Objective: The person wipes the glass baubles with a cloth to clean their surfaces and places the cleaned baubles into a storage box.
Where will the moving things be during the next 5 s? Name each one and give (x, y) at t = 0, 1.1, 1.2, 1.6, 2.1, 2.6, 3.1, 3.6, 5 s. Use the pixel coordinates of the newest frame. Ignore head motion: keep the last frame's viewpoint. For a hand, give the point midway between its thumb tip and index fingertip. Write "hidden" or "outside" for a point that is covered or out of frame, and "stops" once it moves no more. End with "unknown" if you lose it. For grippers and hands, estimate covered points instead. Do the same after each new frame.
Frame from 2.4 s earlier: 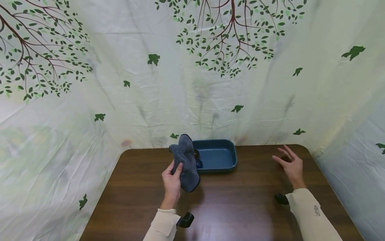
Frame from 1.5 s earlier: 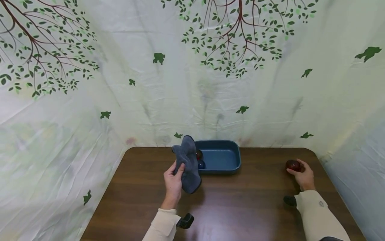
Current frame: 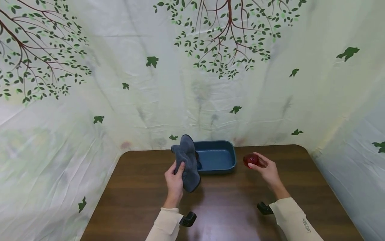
blue-gray cloth: (187, 163) (194, 161) (195, 161) (198, 159) (198, 160) (197, 159) (200, 160) (198, 163) (196, 163)
dark red glass bauble: (251, 161) (213, 159) (209, 159) (206, 159) (205, 161) (205, 159) (209, 160) (206, 164) (206, 163)
left hand: (177, 158) (185, 157) (186, 157) (190, 155) (190, 154) (190, 156) (193, 157) (190, 158) (190, 160)
right hand: (246, 158) (209, 158) (204, 158) (198, 158) (197, 161) (198, 158) (201, 157) (198, 163) (198, 163)

